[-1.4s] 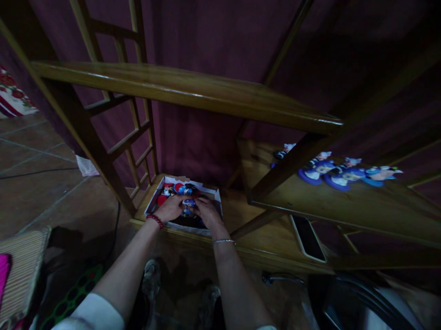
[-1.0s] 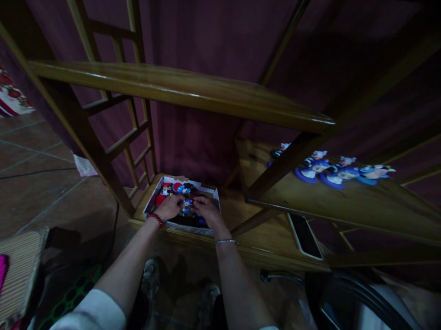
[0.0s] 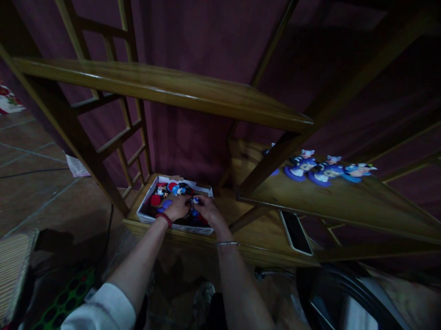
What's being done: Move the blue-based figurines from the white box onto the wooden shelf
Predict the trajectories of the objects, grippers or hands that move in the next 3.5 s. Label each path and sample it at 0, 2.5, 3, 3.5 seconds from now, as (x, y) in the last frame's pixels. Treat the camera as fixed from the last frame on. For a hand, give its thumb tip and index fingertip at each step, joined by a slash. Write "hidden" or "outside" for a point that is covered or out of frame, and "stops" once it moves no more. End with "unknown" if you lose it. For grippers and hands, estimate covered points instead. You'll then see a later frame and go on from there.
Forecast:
left hand: (188, 205)/(193, 206) (186, 216)/(193, 217) (186, 212)/(193, 211) (184, 211)/(194, 209)
right hand: (193, 205)/(191, 197) (199, 208)/(197, 203) stops

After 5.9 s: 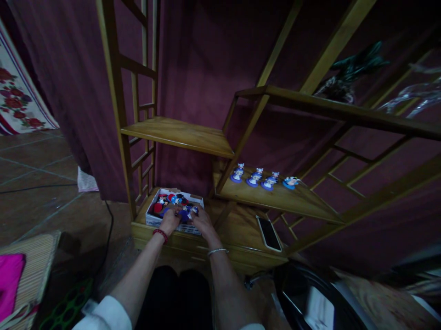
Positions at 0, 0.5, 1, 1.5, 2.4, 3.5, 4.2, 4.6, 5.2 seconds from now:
white figurine with blue base: (187, 214) (187, 216) (186, 223) (187, 234) (189, 246) (191, 251) (193, 254) (195, 260) (197, 261)
left hand: (179, 217)/(183, 211) (182, 224)/(185, 214) (182, 232)/(183, 221) (183, 244)/(184, 230) (182, 261)/(187, 250) (183, 267)/(190, 245) (183, 266)/(187, 244) (187, 269)/(190, 250) (191, 270)/(193, 252)
right hand: (192, 212)/(190, 207) (192, 216)/(190, 212) (190, 223)/(189, 216) (190, 232)/(189, 228) (192, 241)/(191, 240) (192, 251)/(190, 242) (196, 255)/(195, 244) (198, 259)/(199, 249) (200, 262)/(199, 250)

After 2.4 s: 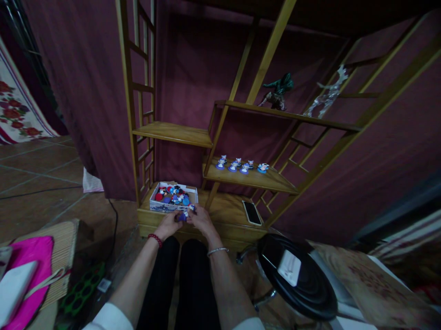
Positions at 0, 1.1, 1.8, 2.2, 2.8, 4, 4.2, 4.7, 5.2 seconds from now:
white figurine with blue base: (186, 214) (187, 216) (189, 218) (190, 220) stops
left hand: (182, 223)/(185, 217) (182, 226)/(187, 213) (182, 223)/(184, 212) (185, 224)/(187, 214) (187, 224)/(189, 214) (189, 224)/(192, 216) (189, 223)/(191, 216) (188, 224)/(190, 218) (191, 226)/(192, 217)
right hand: (188, 210)/(187, 209) (188, 215)/(187, 210) (191, 218)/(190, 212) (193, 218)/(193, 214) (194, 218)/(193, 214) (194, 220)/(193, 212) stops

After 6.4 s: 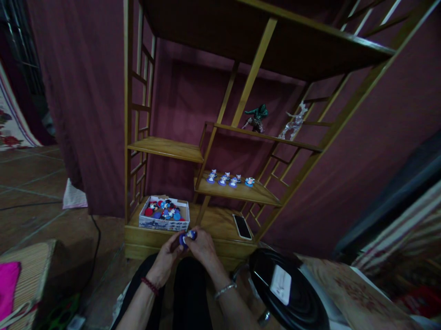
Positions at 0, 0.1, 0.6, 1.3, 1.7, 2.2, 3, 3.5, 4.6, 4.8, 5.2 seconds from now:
white figurine with blue base: (187, 237) (187, 237) (189, 236) (189, 246) (189, 248) (197, 253) (198, 247) (204, 233) (215, 215) (218, 211) (223, 205)
left hand: (185, 246)/(186, 232) (186, 246)/(186, 232) (187, 245)/(188, 232) (185, 254)/(189, 240) (187, 259)/(187, 243) (196, 263)/(194, 246) (199, 257)/(199, 245) (203, 242)/(204, 231) (216, 221)/(214, 211) (218, 217)/(216, 208) (225, 212)/(222, 203)
right hand: (189, 238)/(189, 235) (189, 238)/(189, 235) (191, 238)/(189, 232) (194, 250)/(186, 242) (192, 253)/(187, 243) (200, 250)/(195, 245) (202, 248)/(195, 242) (207, 235)/(202, 229) (218, 218)/(215, 207) (221, 214)/(218, 203) (226, 211)/(223, 204)

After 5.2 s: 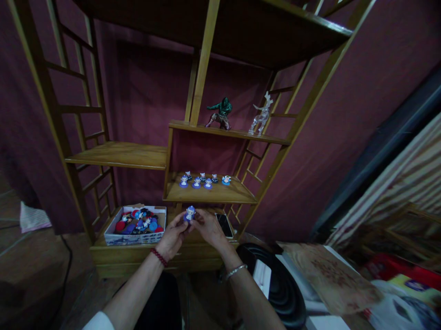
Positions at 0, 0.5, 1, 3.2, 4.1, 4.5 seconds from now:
white figurine with blue base: (189, 214) (200, 209) (211, 204) (226, 187) (223, 184) (221, 184)
left hand: (190, 223)/(188, 213) (200, 216)/(199, 206) (212, 211)/(212, 202) (222, 200)/(227, 191) (229, 197)/(229, 187) (226, 196)/(229, 189)
right hand: (192, 221)/(191, 213) (200, 217)/(198, 207) (211, 212)/(209, 202) (227, 194)/(227, 186) (224, 190)/(225, 184) (222, 190)/(224, 184)

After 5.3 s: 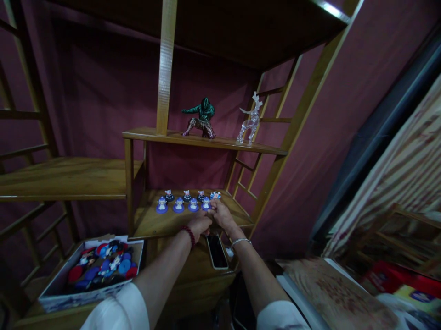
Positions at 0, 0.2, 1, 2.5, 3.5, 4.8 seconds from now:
left hand: (213, 224)/(214, 214) (213, 224)/(214, 213) (213, 224)/(217, 218) (213, 223)/(217, 218) (216, 224)/(219, 219) (208, 242)/(209, 244)
right hand: (209, 212)/(210, 206) (209, 211)/(209, 205) (209, 212)/(209, 203) (211, 212)/(208, 203) (213, 214)/(210, 203) (212, 234)/(204, 229)

